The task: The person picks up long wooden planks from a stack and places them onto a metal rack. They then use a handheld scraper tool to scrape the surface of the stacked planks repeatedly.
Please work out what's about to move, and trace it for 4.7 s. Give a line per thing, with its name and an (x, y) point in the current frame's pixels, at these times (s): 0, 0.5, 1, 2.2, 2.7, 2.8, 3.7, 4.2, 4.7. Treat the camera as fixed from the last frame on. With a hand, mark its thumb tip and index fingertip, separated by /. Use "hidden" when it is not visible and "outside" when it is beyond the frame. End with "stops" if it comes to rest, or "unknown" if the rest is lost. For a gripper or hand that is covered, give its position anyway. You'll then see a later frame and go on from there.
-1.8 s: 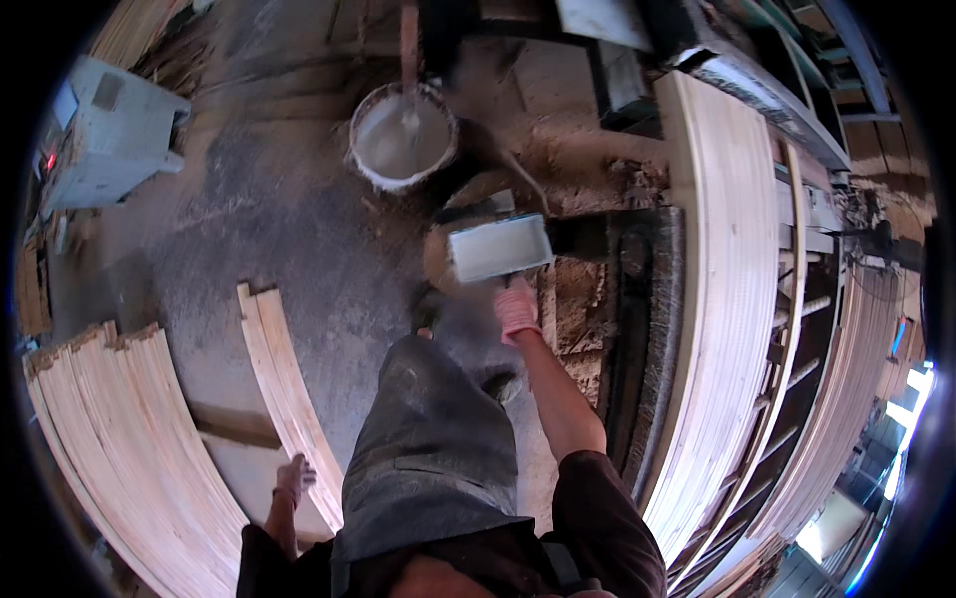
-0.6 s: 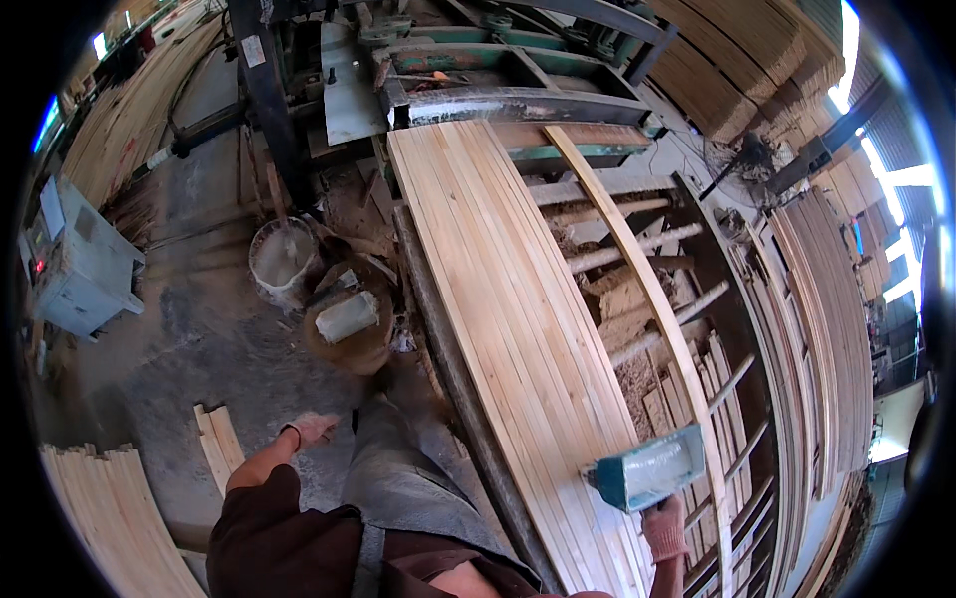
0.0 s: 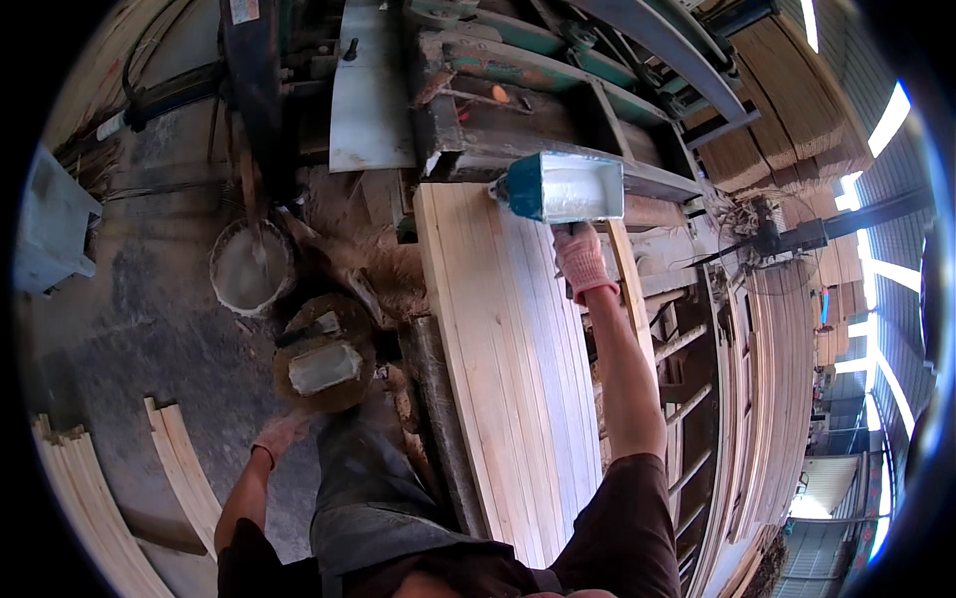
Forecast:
teal glue roller with hopper: (560, 188) (577, 377) (580, 506) (551, 596) (505, 367) (474, 240) (523, 172) (578, 173) (603, 306)
left hand: (304, 410)/(310, 416) (323, 435)/(324, 437) (320, 467)/(325, 462) (320, 488)/(318, 489) (287, 462)/(293, 463) (279, 460)/(286, 466) (282, 432)/(292, 439) (275, 453)/(286, 468) (285, 471)/(294, 476)
right hand: (558, 225)/(562, 234) (576, 424)/(575, 416) (572, 532)/(575, 528) outside (504, 416)/(515, 416) (467, 286)/(486, 287) (519, 211)/(527, 226) (570, 209)/(579, 216) (598, 352)/(604, 343)

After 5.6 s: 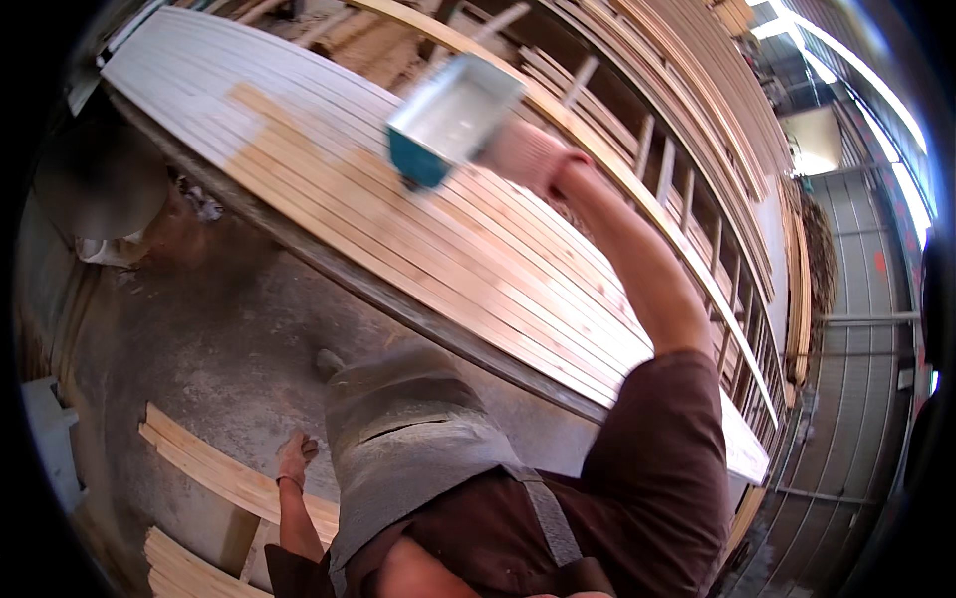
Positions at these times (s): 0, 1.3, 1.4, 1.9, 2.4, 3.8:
teal glue roller with hopper: (451, 121) (714, 376) (724, 385) (734, 405) (749, 425) (759, 448)
left hand: (295, 429)/(306, 438) (562, 520)/(558, 516) (579, 513)/(576, 510) (625, 526)/(619, 525) (662, 516)/(656, 514) (696, 518)/(695, 519)
right hand: (470, 154)/(480, 154) (718, 388)/(716, 382) (728, 398)/(727, 394) (738, 413)/(737, 408) (750, 433)/(749, 430) (759, 452)/(758, 449)

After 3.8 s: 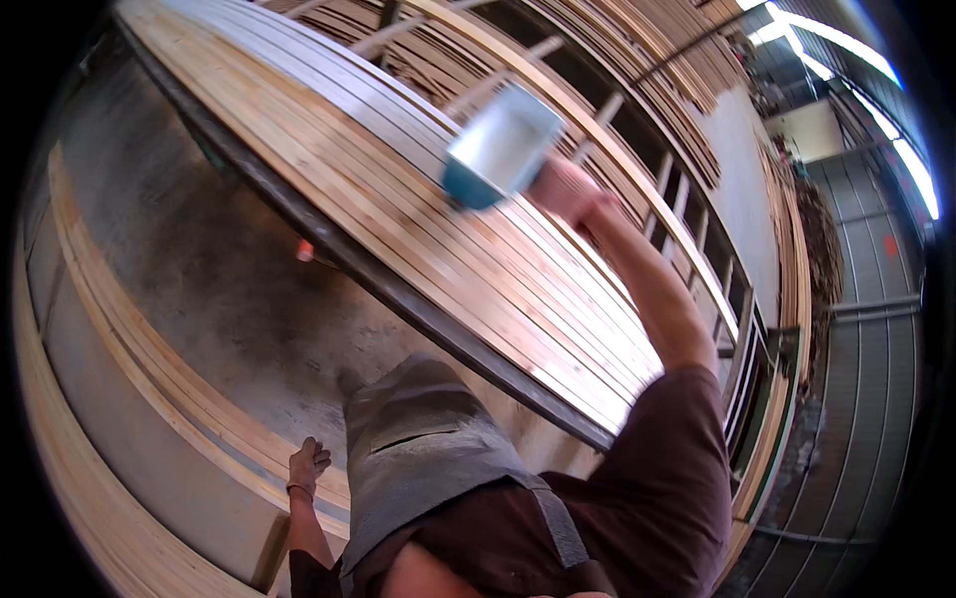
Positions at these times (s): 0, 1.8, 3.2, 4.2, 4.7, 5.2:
teal glue roller with hopper: (500, 147) (664, 347) (723, 447) (684, 426) (719, 460) (680, 430)
left hand: (308, 436)/(321, 447) (486, 515)/(490, 516) (546, 537)/(545, 537) (544, 546)/(547, 548) (560, 545)/(554, 544) (533, 540)/(531, 537)
right hand: (524, 180)/(523, 180) (678, 367)/(672, 359) (724, 461)/(722, 453) (691, 442)/(688, 433) (718, 476)/(716, 469) (687, 446)/(686, 440)

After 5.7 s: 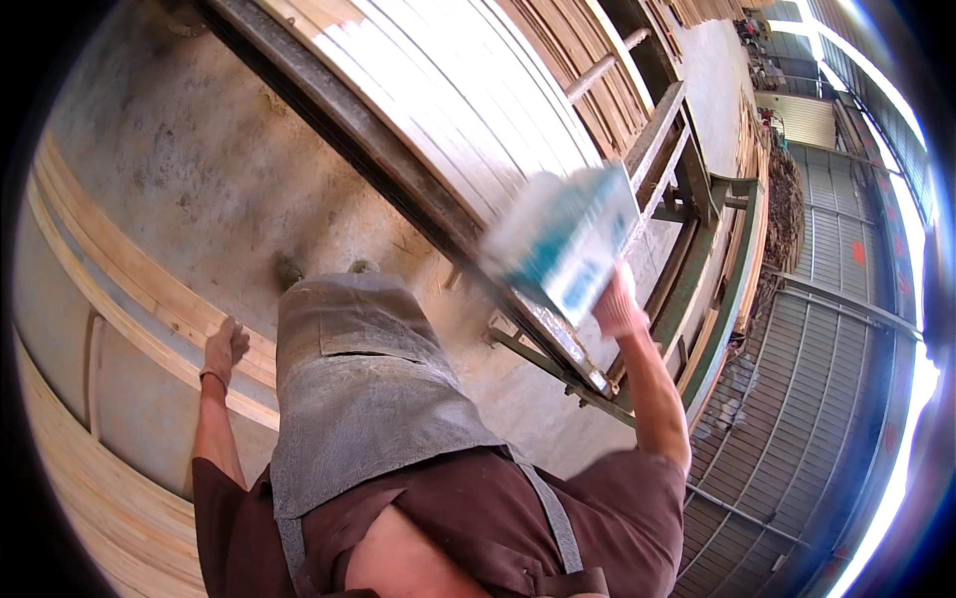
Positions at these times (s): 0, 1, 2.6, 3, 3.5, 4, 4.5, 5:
teal glue roller with hopper: (568, 242) (599, 200) (440, 8) outside hidden hidden hidden hidden
right hand: (597, 260)/(583, 252) (596, 242)/(594, 228) (404, 34)/(419, 33) outside unknown

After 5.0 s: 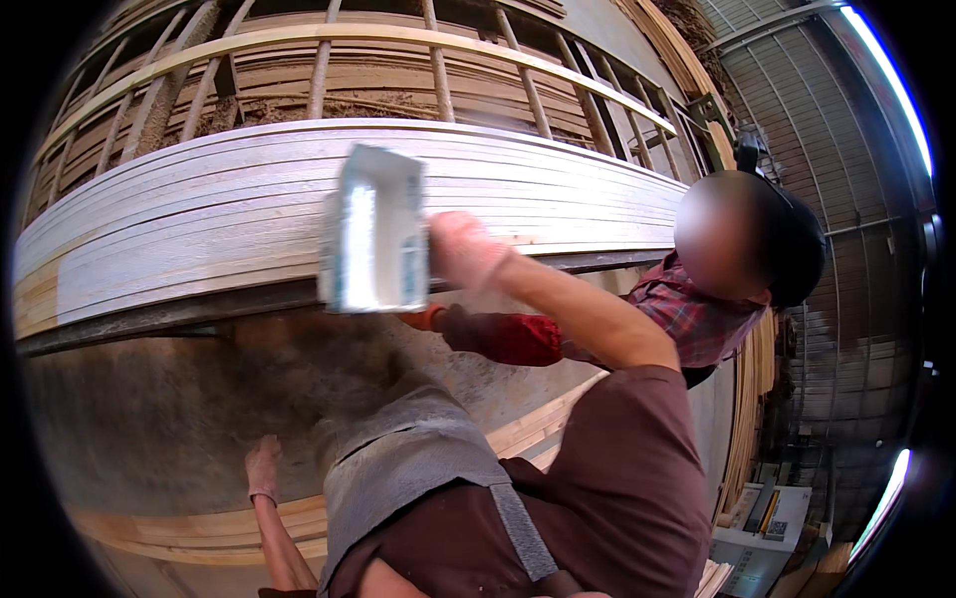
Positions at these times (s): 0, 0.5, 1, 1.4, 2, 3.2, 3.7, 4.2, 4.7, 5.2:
teal glue roller with hopper: (376, 230) (605, 237) (579, 195) (250, 159) (416, 177) (150, 185) hidden hidden hidden (131, 274)
left hand: (269, 436)/(276, 439) (323, 405)/(331, 418) (323, 460)/(336, 467) (284, 457)/(297, 462) (168, 421)/(180, 432) (51, 303)/(42, 281) (43, 375)/(48, 372) (52, 427)/(60, 430) (58, 423)/(63, 426) (54, 397)/(64, 404)
right hand: (424, 254)/(429, 249) (633, 259)/(632, 257) (584, 226)/(575, 216) (281, 190)/(291, 186) (424, 215)/(421, 207) (154, 208)/(154, 198) unknown

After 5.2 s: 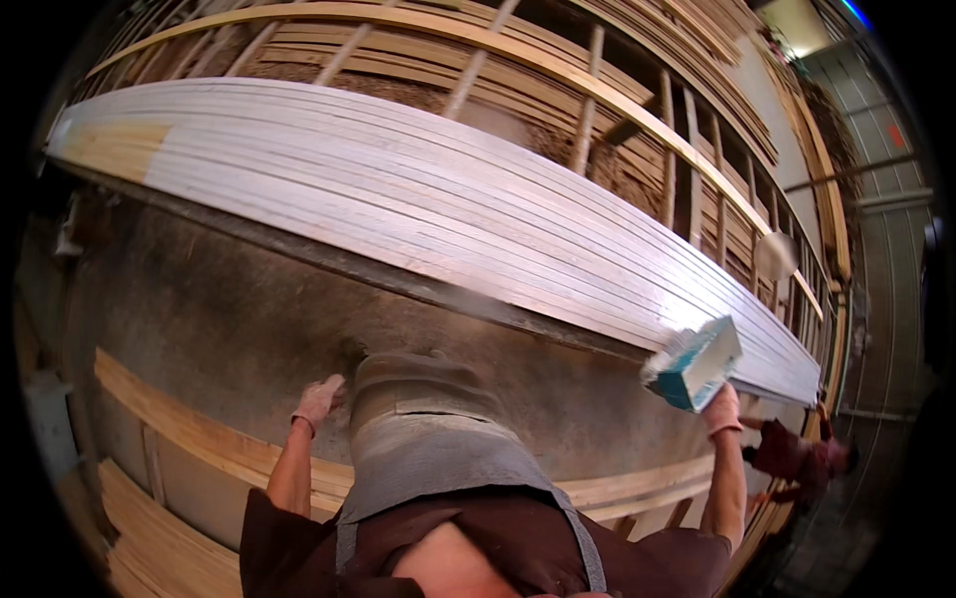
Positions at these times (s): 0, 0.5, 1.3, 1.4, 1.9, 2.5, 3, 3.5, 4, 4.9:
teal glue roller with hopper: (695, 363) (630, 229) (277, 110) (261, 121) (153, 104) (76, 123) hidden (78, 144) (196, 194) (218, 67)
left hand: (338, 379)/(343, 386) (296, 414)/(306, 419) (202, 381)/(212, 384) (192, 374)/(201, 378) (166, 348)/(179, 352) (106, 298)/(117, 301) (84, 296)/(86, 300) (91, 288)/(101, 293) (111, 283)/(119, 293) (102, 293)/(112, 300)
right hand: (704, 387)/(704, 381) (625, 263)/(622, 256) (289, 137)/(290, 132) (271, 142)/(273, 137) (158, 114)/(165, 109) (81, 126)/(85, 118) (62, 139)/(67, 135) (81, 149)/(85, 149) (181, 222)/(191, 217) (210, 94)/(216, 85)

